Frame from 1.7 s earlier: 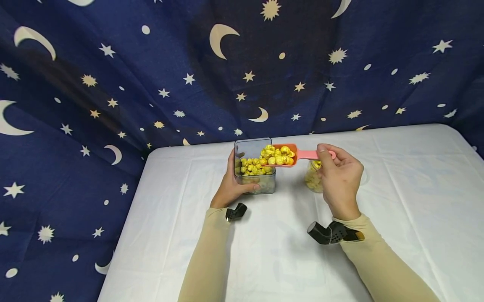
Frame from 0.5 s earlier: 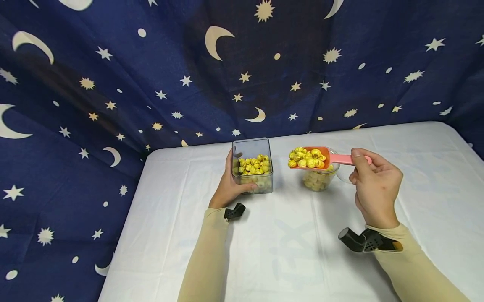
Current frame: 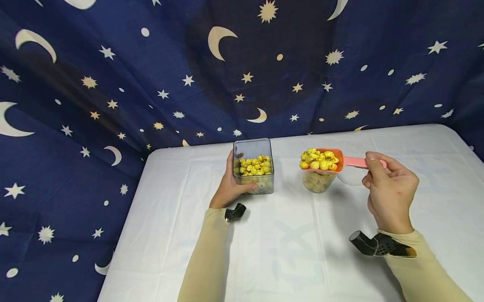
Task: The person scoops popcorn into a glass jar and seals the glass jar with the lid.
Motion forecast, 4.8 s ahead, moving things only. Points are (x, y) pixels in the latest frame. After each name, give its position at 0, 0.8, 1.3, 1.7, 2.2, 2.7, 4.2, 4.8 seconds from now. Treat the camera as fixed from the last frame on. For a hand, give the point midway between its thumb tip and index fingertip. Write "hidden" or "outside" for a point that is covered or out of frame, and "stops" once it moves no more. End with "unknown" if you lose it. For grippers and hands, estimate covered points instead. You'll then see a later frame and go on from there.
pink plastic scoop: (343, 160) (360, 161) (366, 161) (371, 160) (373, 160) (376, 159) (372, 147) (366, 144)
scoopful of yellow popcorn: (319, 159) (335, 158) (342, 158) (346, 158) (349, 159) (350, 159) hidden hidden
right hand: (375, 153) (395, 155) (402, 153) (408, 153) (411, 151) (415, 150) (411, 135) (404, 134)

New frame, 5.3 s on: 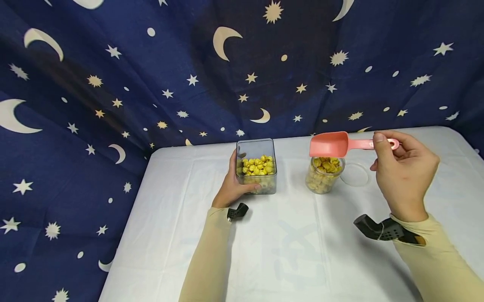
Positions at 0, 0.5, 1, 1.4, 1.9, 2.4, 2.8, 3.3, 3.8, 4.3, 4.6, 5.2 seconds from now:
pink plastic scoop: (349, 144) (318, 145) (296, 147) (281, 151) (273, 154) (269, 155) (266, 158) (260, 164) (257, 167) stops
right hand: (387, 134) (353, 133) (326, 135) (308, 139) (298, 142) (293, 144) (283, 149) (272, 156) (267, 161) (269, 160) (272, 157) (276, 153)

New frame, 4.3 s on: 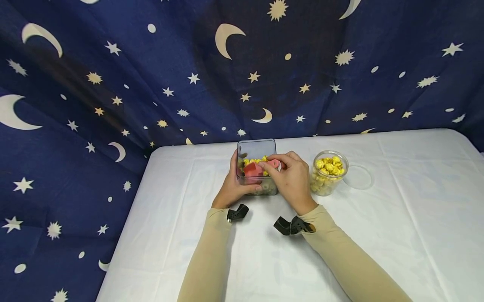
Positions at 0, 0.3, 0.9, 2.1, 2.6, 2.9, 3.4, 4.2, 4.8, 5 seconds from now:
clear round jar lid: (358, 177) (358, 177) (358, 177) (358, 177) (358, 177) (358, 177) (358, 177) (355, 169) stops
left hand: (258, 166) (258, 166) (252, 163) (291, 160) (328, 166) (334, 169) (331, 167) (334, 172) stops
right hand: (271, 161) (274, 158) (279, 154) (367, 140) (377, 140) (374, 142) (364, 151) (358, 168) (355, 171) (356, 167)

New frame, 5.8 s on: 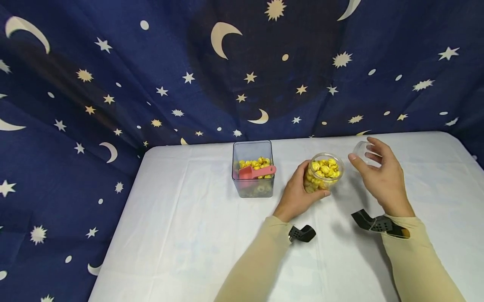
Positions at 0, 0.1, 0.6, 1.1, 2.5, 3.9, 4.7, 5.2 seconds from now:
clear round jar lid: (364, 153) (367, 150) (364, 149) (350, 151) (329, 164) stops
right hand: (370, 145) (373, 142) (377, 140) (364, 147) (338, 175) (334, 164) stops

